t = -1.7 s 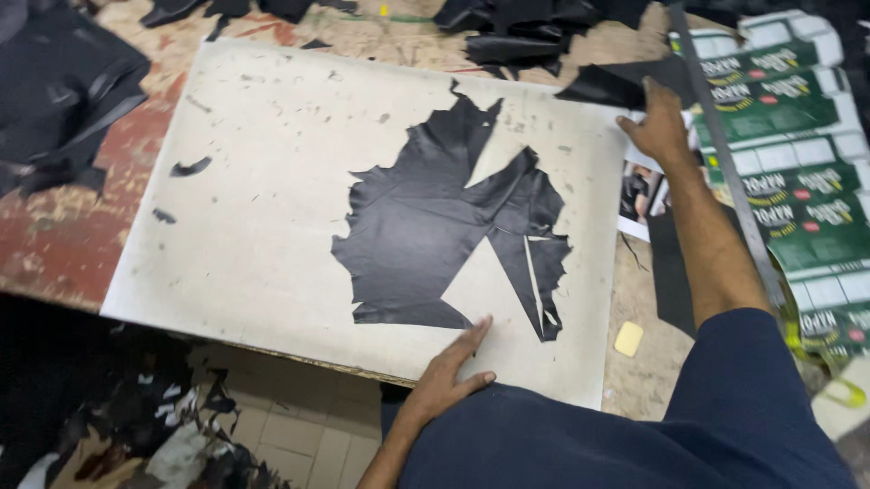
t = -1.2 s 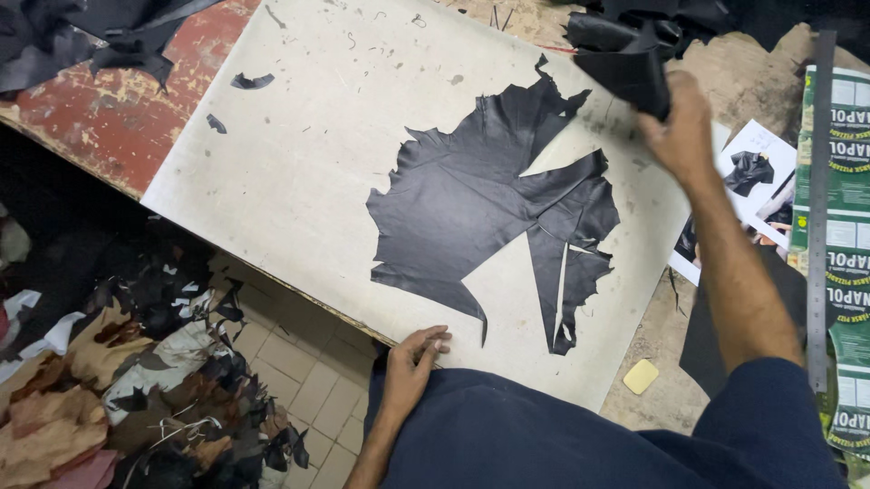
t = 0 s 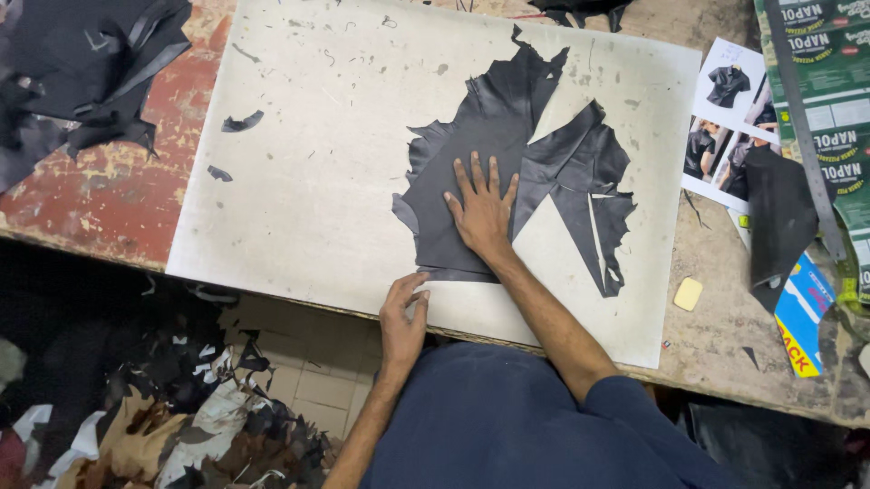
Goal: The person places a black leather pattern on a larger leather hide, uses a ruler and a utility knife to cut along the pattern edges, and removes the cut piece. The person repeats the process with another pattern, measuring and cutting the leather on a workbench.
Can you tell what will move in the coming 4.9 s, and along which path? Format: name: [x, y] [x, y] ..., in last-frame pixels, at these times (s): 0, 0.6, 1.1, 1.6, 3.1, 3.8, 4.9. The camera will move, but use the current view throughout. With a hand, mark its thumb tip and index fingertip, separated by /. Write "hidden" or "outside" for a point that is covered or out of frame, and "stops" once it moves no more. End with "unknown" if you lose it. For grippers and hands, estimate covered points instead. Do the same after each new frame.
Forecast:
left hand: [425, 293]/[428, 274] [373, 255]/[378, 238] [405, 253]/[410, 239] [394, 223]/[397, 206] [406, 186]/[403, 168] [405, 182]/[391, 163] [417, 187]/[428, 179]

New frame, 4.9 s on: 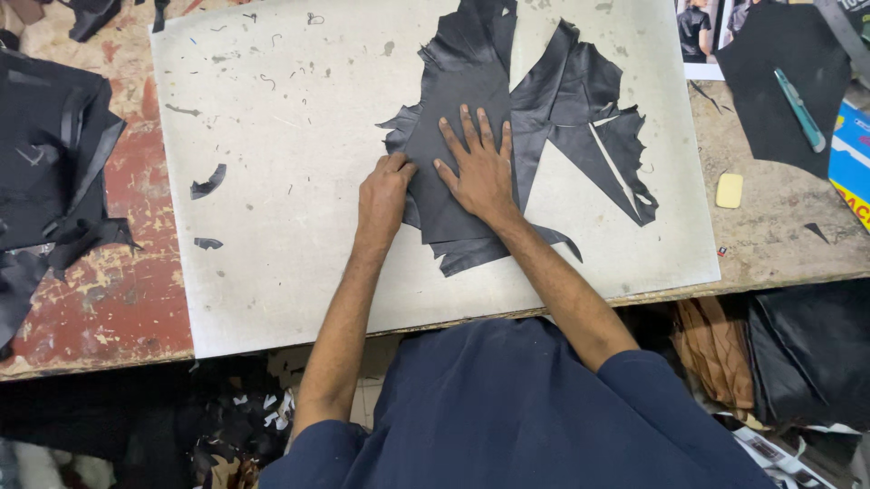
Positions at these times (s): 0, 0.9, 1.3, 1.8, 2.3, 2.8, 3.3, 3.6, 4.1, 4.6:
left hand: [406, 179]/[414, 166] [457, 212]/[443, 154] [456, 209]/[441, 151] [455, 203]/[444, 150] [499, 162]/[472, 111] [495, 161]/[467, 112] [498, 160]/[470, 111] [499, 159]/[471, 109] [495, 163]/[467, 114] [502, 132]/[486, 83]
right hand: [436, 164]/[443, 119] [517, 281]/[513, 248] [502, 276]/[506, 236] [502, 273]/[505, 237] [501, 274]/[505, 237] [501, 274]/[506, 238] [502, 274]/[506, 238] [505, 273]/[508, 240] [512, 275]/[512, 245] [522, 91]/[518, 63]

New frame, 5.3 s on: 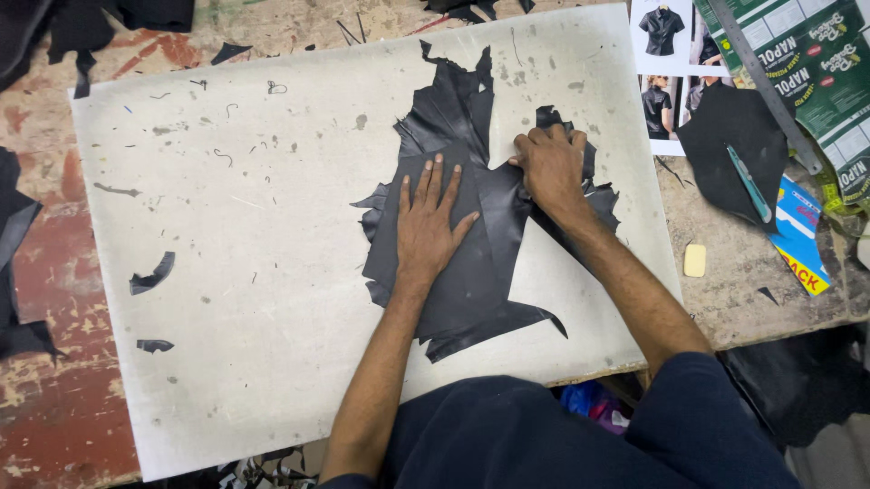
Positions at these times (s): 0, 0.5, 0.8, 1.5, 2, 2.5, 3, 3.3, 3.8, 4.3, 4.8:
large glossy black leather hide: [489, 198] [492, 203] [496, 205] [500, 194] [507, 193] [503, 195] stops
left hand: [479, 215]/[456, 167] [483, 216]/[461, 168] [485, 218]/[463, 170] [485, 214]/[462, 167] [425, 148]/[394, 124] [419, 139]/[406, 135] [416, 130]/[401, 125] [417, 128]/[400, 122] [391, 217]/[370, 200] [388, 245]/[374, 246] [366, 245]/[364, 251]
right hand: [511, 155]/[522, 147] [481, 128]/[498, 122] [510, 123]/[520, 122] [525, 117]/[528, 102] [430, 242]/[437, 198] [424, 245]/[432, 196] [423, 244]/[431, 197] [411, 228]/[418, 181] [423, 241]/[432, 194] [415, 228]/[423, 181] [416, 229]/[425, 182]

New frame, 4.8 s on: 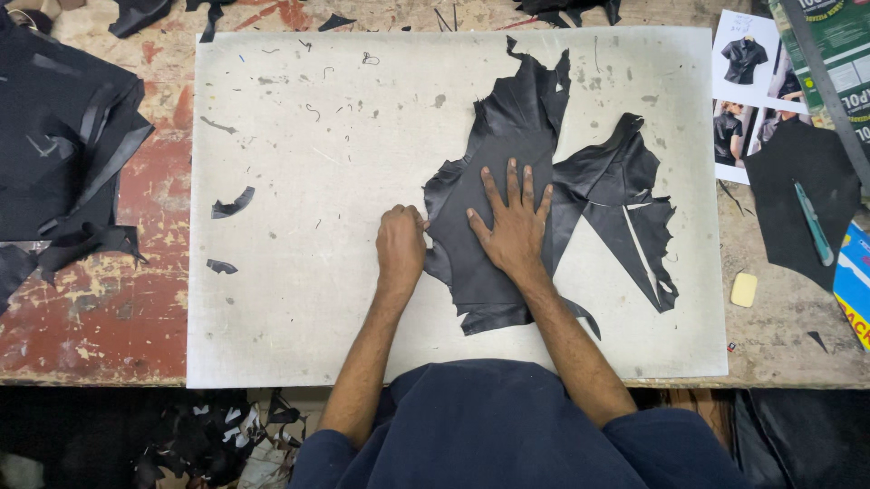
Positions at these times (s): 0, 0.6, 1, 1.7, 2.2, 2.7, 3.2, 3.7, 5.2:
matte black pattern piece: [496, 220] [493, 221] [493, 219] [496, 217] [498, 217] [498, 217] [498, 217] [498, 216] [414, 260]
left hand: [420, 219]/[417, 224] [419, 226]/[411, 230] [416, 231]/[413, 221] [418, 238]/[439, 225] [416, 241]/[436, 229] [417, 236]/[435, 229] [416, 234]/[436, 222] [518, 246]/[508, 198] [461, 280]/[416, 233]
right hand: [469, 213]/[486, 170] [468, 215]/[485, 173] [467, 216]/[485, 173] [468, 217]/[484, 172] [462, 316]/[462, 291] [516, 328]/[521, 303] [520, 326]/[518, 304] [514, 328]/[511, 306] [662, 334]/[676, 319]

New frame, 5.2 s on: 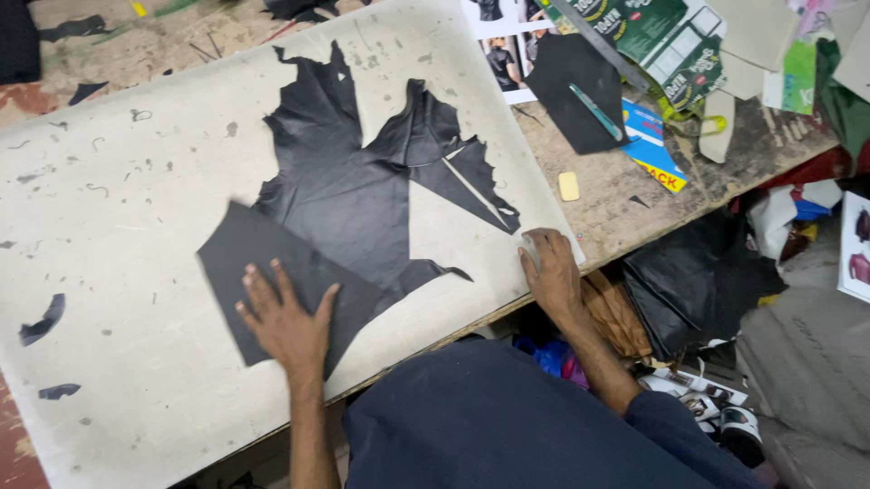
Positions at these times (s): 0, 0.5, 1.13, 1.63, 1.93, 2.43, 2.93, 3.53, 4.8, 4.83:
matte black pattern piece: [283, 288] [227, 322] [232, 325] [226, 324] [216, 333] [224, 321] [221, 331] stops
long steel ruler: [591, 37] [591, 37] [591, 37] [591, 37] [591, 37] [349, 166] [220, 330] [226, 332] [236, 320] [237, 318]
left hand: [336, 287]/[272, 263] [277, 308]/[204, 300] [282, 297]/[199, 286] [270, 298]/[195, 290] [253, 314]/[177, 300] [218, 309]/[157, 293] [241, 293]/[198, 276] [246, 290]/[200, 272] [263, 293]/[202, 275] [262, 293]/[202, 275]
right hand: [524, 252]/[528, 234] [641, 177]/[667, 150] [631, 141]/[650, 115] [593, 77]/[602, 51] [561, 74]/[569, 60] [446, 235]/[445, 210] [378, 352]/[363, 324] [375, 358]/[356, 319] [373, 357]/[349, 321] [373, 357]/[349, 321]

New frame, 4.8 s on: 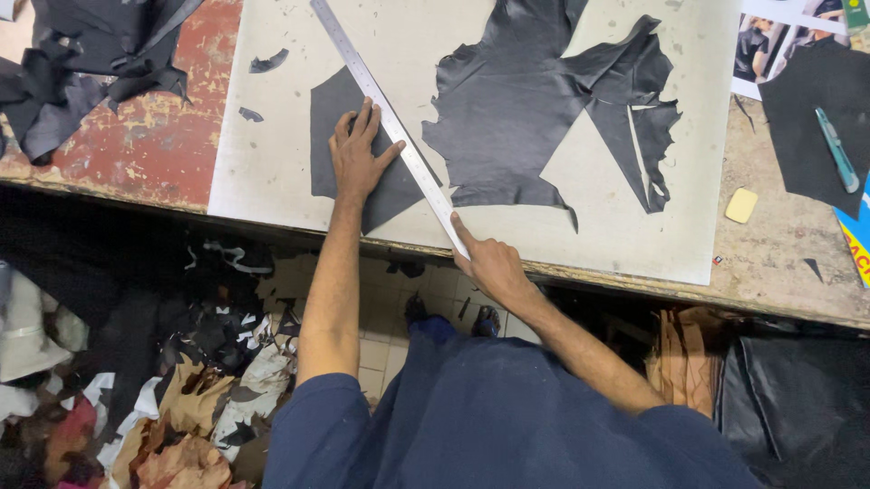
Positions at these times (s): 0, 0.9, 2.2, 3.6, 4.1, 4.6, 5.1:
long steel ruler: [394, 126] [398, 138] [415, 147] [410, 138] [405, 136] [405, 136] [414, 145]
teal utility knife: [836, 149] [836, 149] [378, 72] [480, 262] [486, 273] [483, 272] [495, 257]
left hand: [408, 144]/[377, 101] [420, 184]/[375, 102] [431, 183]/[380, 100] [435, 190]/[385, 108] [430, 190]/[381, 107] [430, 192]/[382, 108] [430, 184]/[370, 100]
right hand: [455, 254]/[455, 212] [596, 174]/[603, 159] [383, 86]/[377, 57] [473, 266]/[488, 242] [490, 287]/[491, 252] [486, 286]/[488, 250] [486, 271]/[492, 264]

